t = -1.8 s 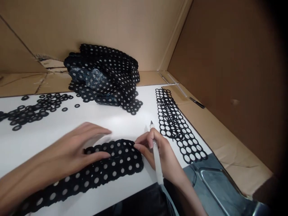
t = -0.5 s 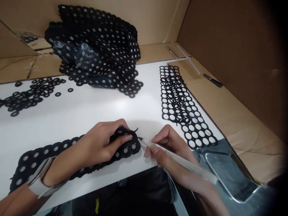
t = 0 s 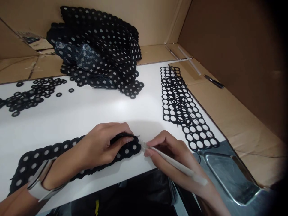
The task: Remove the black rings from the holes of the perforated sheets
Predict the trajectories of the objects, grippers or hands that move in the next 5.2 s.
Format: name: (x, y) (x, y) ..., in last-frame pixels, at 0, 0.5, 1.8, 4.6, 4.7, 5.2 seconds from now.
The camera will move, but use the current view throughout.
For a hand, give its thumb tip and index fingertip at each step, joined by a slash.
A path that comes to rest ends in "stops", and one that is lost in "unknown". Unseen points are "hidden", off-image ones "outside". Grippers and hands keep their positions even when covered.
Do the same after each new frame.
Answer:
black perforated sheet with rings: (77, 158) (78, 154) (48, 178) (75, 163) (86, 157) (84, 155)
white craft knife: (172, 162) (160, 161) (145, 171) (158, 160) (168, 154) (168, 150)
left hand: (128, 138)/(133, 140) (124, 136)/(132, 136) (115, 151)/(113, 161) (13, 202)/(17, 184) (44, 180)/(46, 168) unknown
right hand: (148, 151)/(149, 150) (145, 149)/(142, 147) (122, 157)/(121, 168) (138, 148)/(142, 152) (145, 138)/(149, 145) (155, 137)/(158, 158)

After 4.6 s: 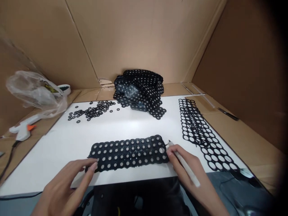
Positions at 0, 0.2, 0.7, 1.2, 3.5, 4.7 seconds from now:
white craft knife: (184, 163) (191, 162) (190, 160) (186, 154) (184, 172) (183, 162)
left hand: (95, 168)/(95, 159) (107, 162)/(108, 154) unknown
right hand: (169, 151)/(170, 157) (173, 148)/(174, 155) (179, 149)/(182, 168) (173, 145)/(169, 157) (169, 166)/(169, 164) (161, 161)/(176, 157)

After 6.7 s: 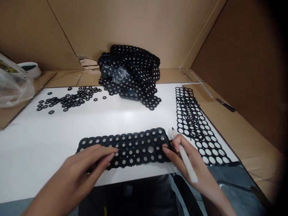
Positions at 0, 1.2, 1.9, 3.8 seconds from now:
white craft knife: (184, 156) (187, 161) (227, 169) (213, 170)
left hand: (114, 162)/(121, 153) (151, 148)/(153, 125) (161, 145)/(159, 147) (157, 143)/(151, 143)
right hand: (166, 146)/(178, 152) (167, 147)/(180, 154) (211, 144)/(202, 151) (191, 153)/(181, 152)

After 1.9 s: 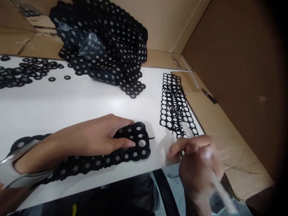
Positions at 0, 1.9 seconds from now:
white craft knife: (209, 174) (193, 173)
left hand: (136, 143)/(134, 144) (132, 140)/(126, 139)
right hand: (195, 142)/(182, 149) (170, 152)/(159, 151)

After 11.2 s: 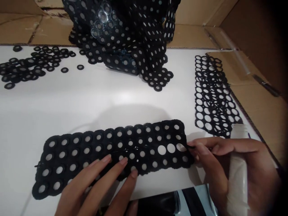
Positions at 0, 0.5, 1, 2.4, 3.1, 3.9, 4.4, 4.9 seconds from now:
black perforated sheet with rings: (115, 155) (120, 154) (118, 157) (120, 160) (119, 165) (118, 163) (94, 179) (92, 174)
white craft knife: (238, 174) (261, 176) (257, 170) hidden (214, 213) outside (175, 183) (182, 189)
right hand: (197, 144)/(217, 153) (215, 147)/(230, 160) (274, 160)/(224, 157) unknown

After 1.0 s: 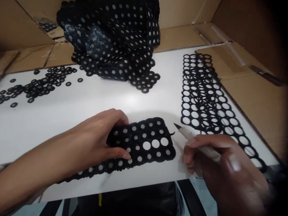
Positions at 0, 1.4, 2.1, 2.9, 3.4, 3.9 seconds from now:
black perforated sheet with rings: (106, 151) (105, 153) (105, 157) (103, 155) (83, 167) (84, 164)
white craft knife: (216, 157) hidden (181, 197) (250, 194) (153, 174) (157, 178)
left hand: (133, 152)/(127, 127) (128, 159)/(139, 142) (130, 161)/(137, 141) (123, 158)/(126, 143) (113, 185)/(126, 157) (112, 161)/(102, 152)

